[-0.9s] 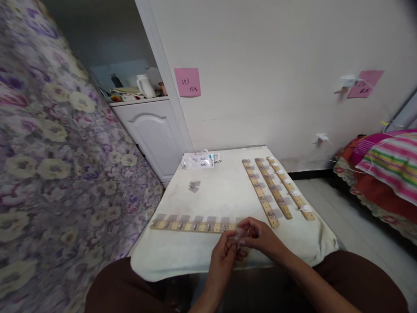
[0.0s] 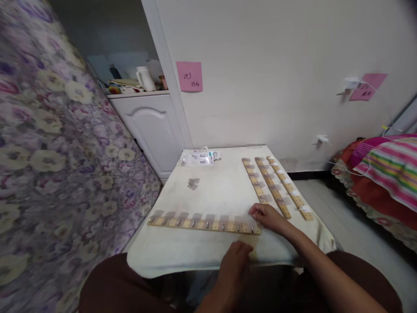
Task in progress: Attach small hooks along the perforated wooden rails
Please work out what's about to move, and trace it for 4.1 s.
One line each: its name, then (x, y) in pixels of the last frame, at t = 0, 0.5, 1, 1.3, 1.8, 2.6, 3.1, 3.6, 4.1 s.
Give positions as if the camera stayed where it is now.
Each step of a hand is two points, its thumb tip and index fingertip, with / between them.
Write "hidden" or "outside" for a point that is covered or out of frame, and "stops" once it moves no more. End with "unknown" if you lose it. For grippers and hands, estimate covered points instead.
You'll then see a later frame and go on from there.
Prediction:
left hand: (246, 259)/(254, 251) (246, 254)/(252, 236) (248, 252)/(253, 234) (247, 251)/(253, 233) (247, 251)/(253, 233) (246, 252)/(253, 233) (242, 258)/(251, 248) (178, 250)/(182, 242) (171, 254)/(176, 247)
right hand: (253, 214)/(252, 217) (257, 217)/(253, 219) (258, 217)/(254, 219) (257, 218)/(254, 220) (255, 223)/(253, 219) (255, 219)/(252, 216) (259, 215)/(257, 218) (262, 239)/(261, 231) (218, 230)/(213, 220)

